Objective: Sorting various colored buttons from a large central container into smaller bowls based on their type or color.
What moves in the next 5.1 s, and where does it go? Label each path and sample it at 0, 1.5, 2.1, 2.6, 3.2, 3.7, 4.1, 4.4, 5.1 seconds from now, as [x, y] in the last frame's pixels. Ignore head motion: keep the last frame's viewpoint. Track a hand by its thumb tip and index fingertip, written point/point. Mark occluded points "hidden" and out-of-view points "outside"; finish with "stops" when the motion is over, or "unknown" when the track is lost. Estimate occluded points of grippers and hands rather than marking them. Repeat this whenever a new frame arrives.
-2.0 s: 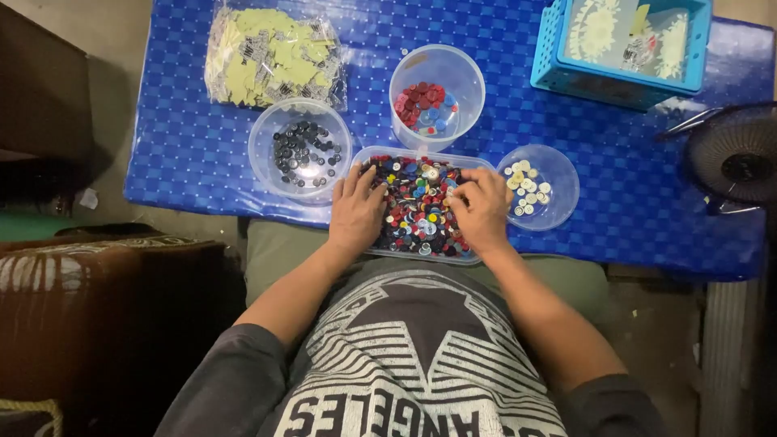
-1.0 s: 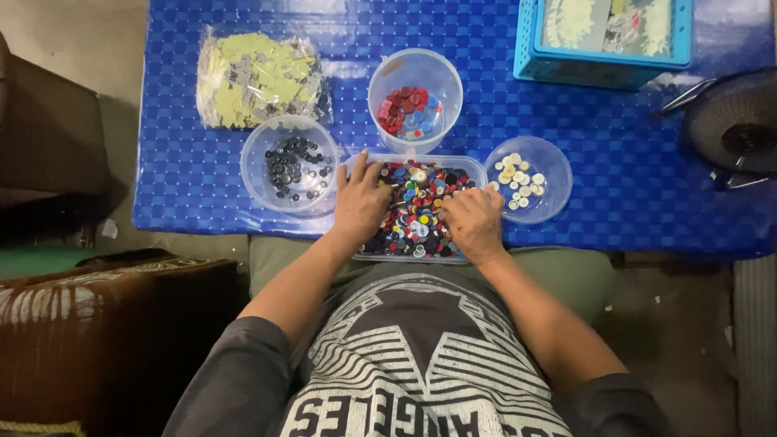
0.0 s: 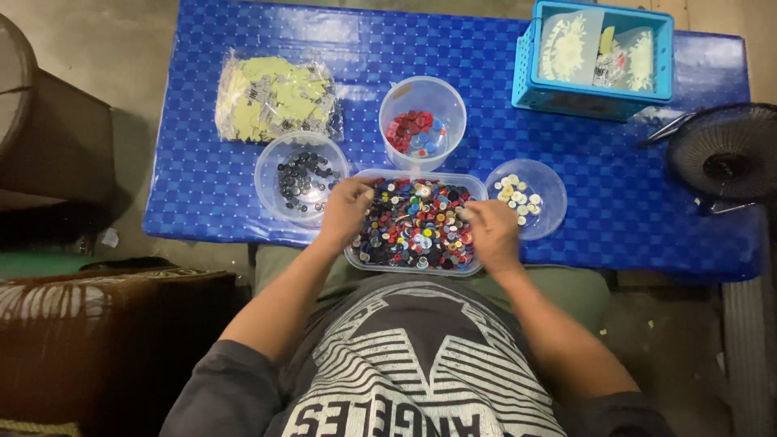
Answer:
left hand: [373, 193]/[374, 197] [391, 218]/[384, 218] [388, 209]/[383, 210] [379, 192]/[384, 202] [316, 169]/[312, 174] [299, 169]/[299, 177] [327, 172]/[324, 177] [398, 114]/[400, 113] [353, 239]/[354, 231]
right hand: [463, 213]/[463, 210] [451, 222]/[456, 225] [451, 224]/[458, 226] [457, 212]/[460, 220] [475, 199]/[470, 200] [478, 199]/[476, 202] [472, 202]/[469, 206] [461, 205]/[462, 218] [350, 173]/[352, 161]

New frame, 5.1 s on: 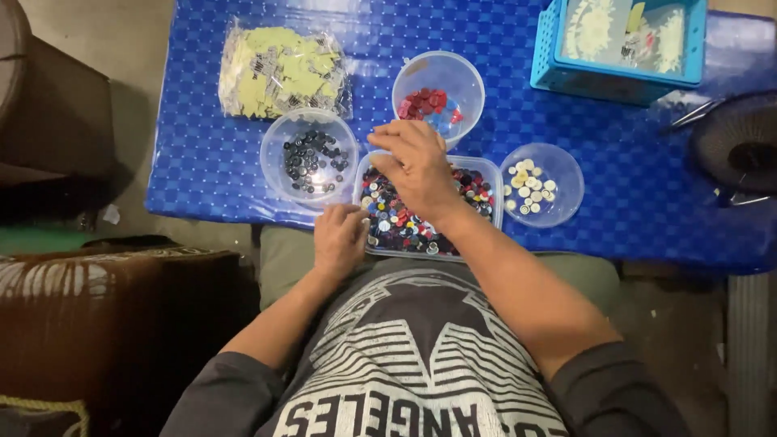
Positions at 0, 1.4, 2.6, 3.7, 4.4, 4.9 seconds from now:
left hand: [364, 223]/[366, 215] [397, 196]/[397, 188] [395, 195]/[396, 185] [395, 198]/[396, 193] [397, 202]/[396, 196] [406, 212]/[399, 210]
right hand: [368, 155]/[370, 142] [477, 220]/[485, 224] [478, 121]/[481, 111] [454, 211]/[457, 211] [459, 212]/[469, 212] [460, 212]/[468, 216]

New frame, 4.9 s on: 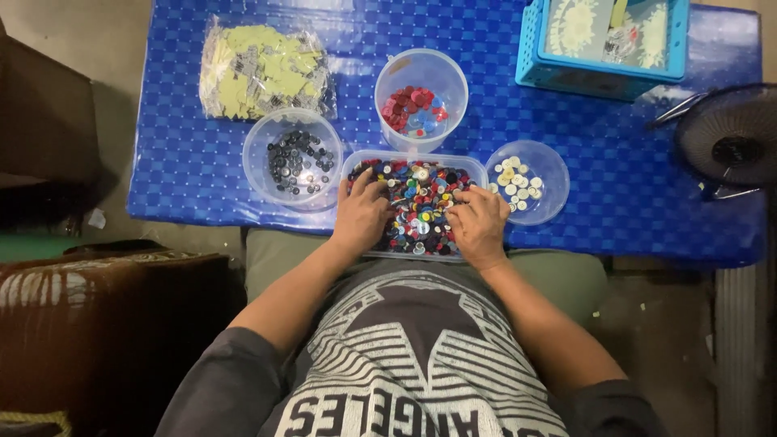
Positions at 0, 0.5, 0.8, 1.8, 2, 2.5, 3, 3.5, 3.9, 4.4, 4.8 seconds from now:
shiny red button: hidden hidden [448, 108] [416, 102] stops
left hand: [391, 211]/[384, 209] [382, 177]/[382, 179] [409, 124]/[402, 123] [376, 151]/[380, 137] [384, 200]/[382, 197] [372, 197]/[375, 192] [402, 237]/[405, 218] [390, 209]/[383, 209] [380, 200]/[382, 199] [290, 184]/[281, 169] [305, 213]/[307, 208]
right hand: [444, 211]/[453, 214] [450, 148]/[455, 150] [455, 104]/[455, 110] [458, 148]/[457, 144] [451, 199]/[451, 191] [446, 210]/[451, 207] [428, 234]/[438, 226] [449, 209]/[444, 212] [448, 205]/[447, 207] [354, 171]/[354, 171] [390, 170]/[384, 164]

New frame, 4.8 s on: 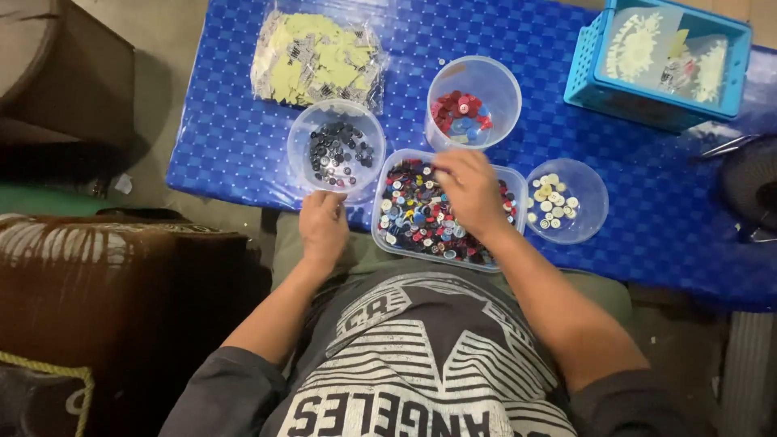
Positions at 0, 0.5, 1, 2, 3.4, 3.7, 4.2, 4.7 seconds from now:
left hand: [340, 204]/[344, 200] [296, 149]/[293, 145] [334, 173]/[338, 173] [448, 123]/[449, 121] [430, 226]/[427, 200] [418, 195]/[424, 188] [426, 218]/[427, 204] [427, 209]/[420, 207]
right hand: [438, 172]/[433, 165] [484, 226]/[484, 220] [481, 230]/[484, 224] [482, 225]/[485, 219] [472, 226]/[475, 216] [485, 220]/[480, 211] [475, 225]/[478, 214] [474, 223]/[479, 214]

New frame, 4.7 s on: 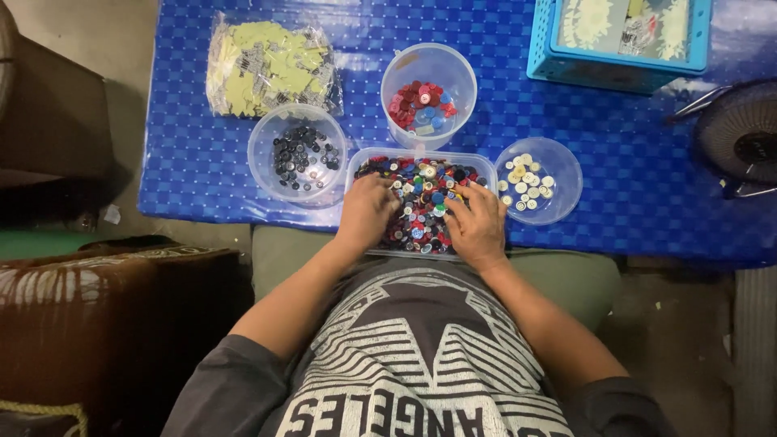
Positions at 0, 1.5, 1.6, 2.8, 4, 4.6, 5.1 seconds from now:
left hand: [399, 204]/[391, 203] [412, 91]/[423, 83] [410, 125]/[415, 114] [403, 212]/[398, 207] [402, 207]/[402, 203] [401, 211]/[404, 204] [399, 213]/[404, 201]
right hand: [445, 213]/[449, 203] [451, 215]/[447, 205] [446, 215]/[447, 206] [457, 225]/[460, 220] [465, 199]/[461, 193] [458, 216]/[454, 197] [460, 204]/[455, 194]

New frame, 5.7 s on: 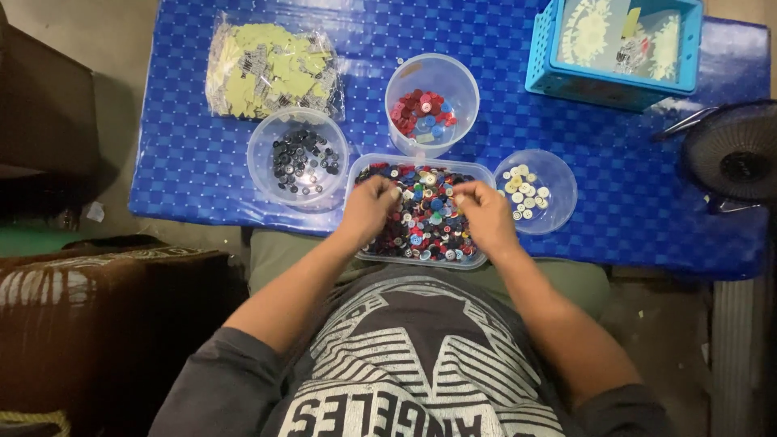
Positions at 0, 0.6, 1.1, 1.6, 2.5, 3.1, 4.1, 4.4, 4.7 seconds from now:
left hand: [398, 195]/[398, 198] [428, 103]/[430, 104] [318, 150]/[314, 147] [395, 228]/[400, 212] [394, 201]/[394, 201] [395, 200]/[396, 202] [385, 178]/[396, 179] [366, 167]/[379, 168] [382, 176]/[385, 167]
right hand: [460, 200]/[452, 191] [472, 115]/[474, 93] [484, 178]/[480, 166] [444, 230]/[450, 222] [474, 207]/[466, 206] [470, 195]/[462, 193] [460, 206]/[452, 200] [458, 224]/[450, 219] [452, 229]/[444, 224]

